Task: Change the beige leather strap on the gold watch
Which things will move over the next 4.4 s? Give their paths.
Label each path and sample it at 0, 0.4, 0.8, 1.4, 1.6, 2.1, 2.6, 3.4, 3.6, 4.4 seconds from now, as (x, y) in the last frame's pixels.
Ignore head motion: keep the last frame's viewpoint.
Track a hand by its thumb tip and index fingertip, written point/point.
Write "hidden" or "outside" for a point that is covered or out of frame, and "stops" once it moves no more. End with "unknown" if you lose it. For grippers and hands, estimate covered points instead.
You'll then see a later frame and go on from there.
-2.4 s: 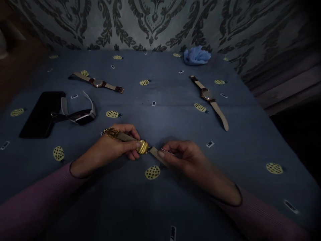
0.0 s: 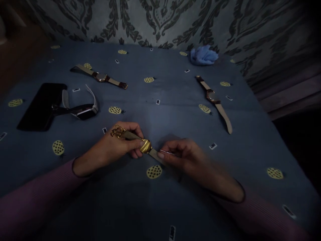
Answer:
left hand: (148, 143)/(145, 143) (146, 142)/(142, 146) (135, 143)/(145, 153) (137, 151)/(149, 149) (137, 149)/(148, 150) (135, 148)/(147, 149) (133, 146)/(146, 149) (141, 144)/(141, 146) stops
right hand: (156, 154)/(165, 165) (155, 156)/(165, 165) (153, 154)/(165, 164) (151, 156)/(164, 163) (151, 157)/(164, 165) (154, 155)/(162, 164) (156, 154)/(162, 165) stops

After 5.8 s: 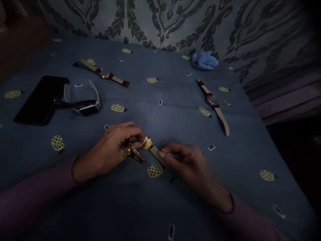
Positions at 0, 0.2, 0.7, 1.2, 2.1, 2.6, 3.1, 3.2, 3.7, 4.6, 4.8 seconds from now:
beige leather strap piece: (159, 156) (158, 156) (158, 156) (159, 157) (159, 159) (159, 161) stops
thin metal spring bar tool: (169, 153) (168, 153) (168, 154) (168, 154) (166, 154) (167, 151) (168, 152) (172, 157) (168, 153) (161, 149) (160, 149)
left hand: (142, 142)/(143, 146) (141, 142)/(145, 147) (141, 146)/(149, 149) (143, 152)/(150, 148) (146, 156)/(152, 151) (145, 156)/(151, 152) (145, 156)/(150, 151) stops
right hand: (158, 152)/(163, 164) (158, 152)/(161, 163) (157, 152)/(162, 164) (157, 153)/(163, 165) (155, 153)/(161, 163) (162, 150)/(155, 150) (164, 144)/(159, 143) (165, 145)/(159, 139) (166, 152)/(160, 151) (161, 147)/(161, 153) (161, 147)/(162, 153)

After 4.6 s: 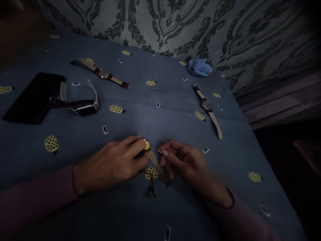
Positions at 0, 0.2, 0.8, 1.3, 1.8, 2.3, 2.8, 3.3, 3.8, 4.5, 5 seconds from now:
beige leather strap piece: (157, 165) (157, 164) (155, 162) (155, 161) (154, 159) stops
right hand: (159, 149)/(159, 155) (159, 149)/(159, 156) (158, 151)/(158, 158) (158, 151)/(157, 157) (156, 150)/(156, 157) (154, 154)/(155, 163) (155, 156)/(158, 170) (155, 157)/(158, 169) (157, 157)/(158, 168) (156, 164)/(158, 161) (154, 158)/(156, 159)

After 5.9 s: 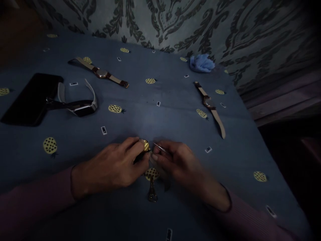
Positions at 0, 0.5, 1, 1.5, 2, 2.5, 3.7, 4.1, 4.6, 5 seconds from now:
beige leather strap piece: (155, 162) (157, 166) (159, 166) (156, 159) (152, 155) (151, 156) (155, 156) (154, 156) (154, 160) (156, 158)
thin metal spring bar tool: (160, 147) (160, 145) (160, 145) (160, 154) (156, 161) (157, 161) (158, 153) (158, 152) (162, 156) (163, 152)
left hand: (142, 158)/(146, 154) (141, 157)/(147, 155) (143, 153)/(145, 156) (146, 153)/(147, 154) (141, 155)/(145, 156) (140, 156)/(144, 157) (141, 157)/(148, 154) (138, 157)/(148, 155) (129, 145)/(141, 152) (132, 146)/(134, 151)
right hand: (152, 154)/(160, 160) (151, 155)/(160, 158) (150, 154)/(158, 157) (155, 160)/(157, 163) (154, 159)/(154, 169) (155, 158)/(152, 164) (154, 158)/(154, 161) (154, 157)/(158, 162) (155, 156)/(162, 166) (157, 153)/(160, 164)

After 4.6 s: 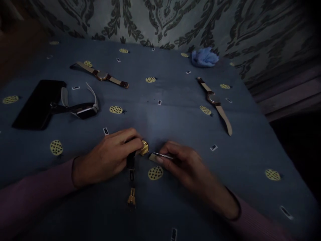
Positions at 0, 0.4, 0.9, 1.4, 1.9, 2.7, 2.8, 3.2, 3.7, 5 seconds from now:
gold watch with clasp strap: (143, 147) (141, 146) (141, 150) (148, 155) (149, 154) (148, 146) (148, 147) (148, 150) (147, 151) (146, 154)
beige leather strap piece: (156, 159) (158, 158) (160, 157) (164, 155) (170, 156) (169, 156) (168, 156) (168, 156) (166, 157) (164, 161)
thin metal spring bar tool: (164, 156) (164, 151) (165, 149) (169, 147) (175, 147) (174, 148) (173, 147) (173, 148) (171, 149) (171, 154)
left hand: (131, 145)/(143, 152) (134, 147)/(136, 151) (139, 146)/(134, 145) (124, 174)/(141, 163) (145, 160)/(130, 160) (149, 149)/(138, 161) (151, 149)/(137, 163) (151, 151)/(134, 164) (151, 153)/(134, 165) (149, 154)/(134, 166)
right hand: (157, 156)/(164, 166) (158, 153)/(162, 164) (157, 151)/(161, 161) (161, 149)/(164, 158) (165, 149)/(169, 158) (165, 151)/(169, 159) (163, 151)/(168, 159) (165, 150)/(168, 159) (164, 152)/(167, 161) (162, 155)/(166, 167)

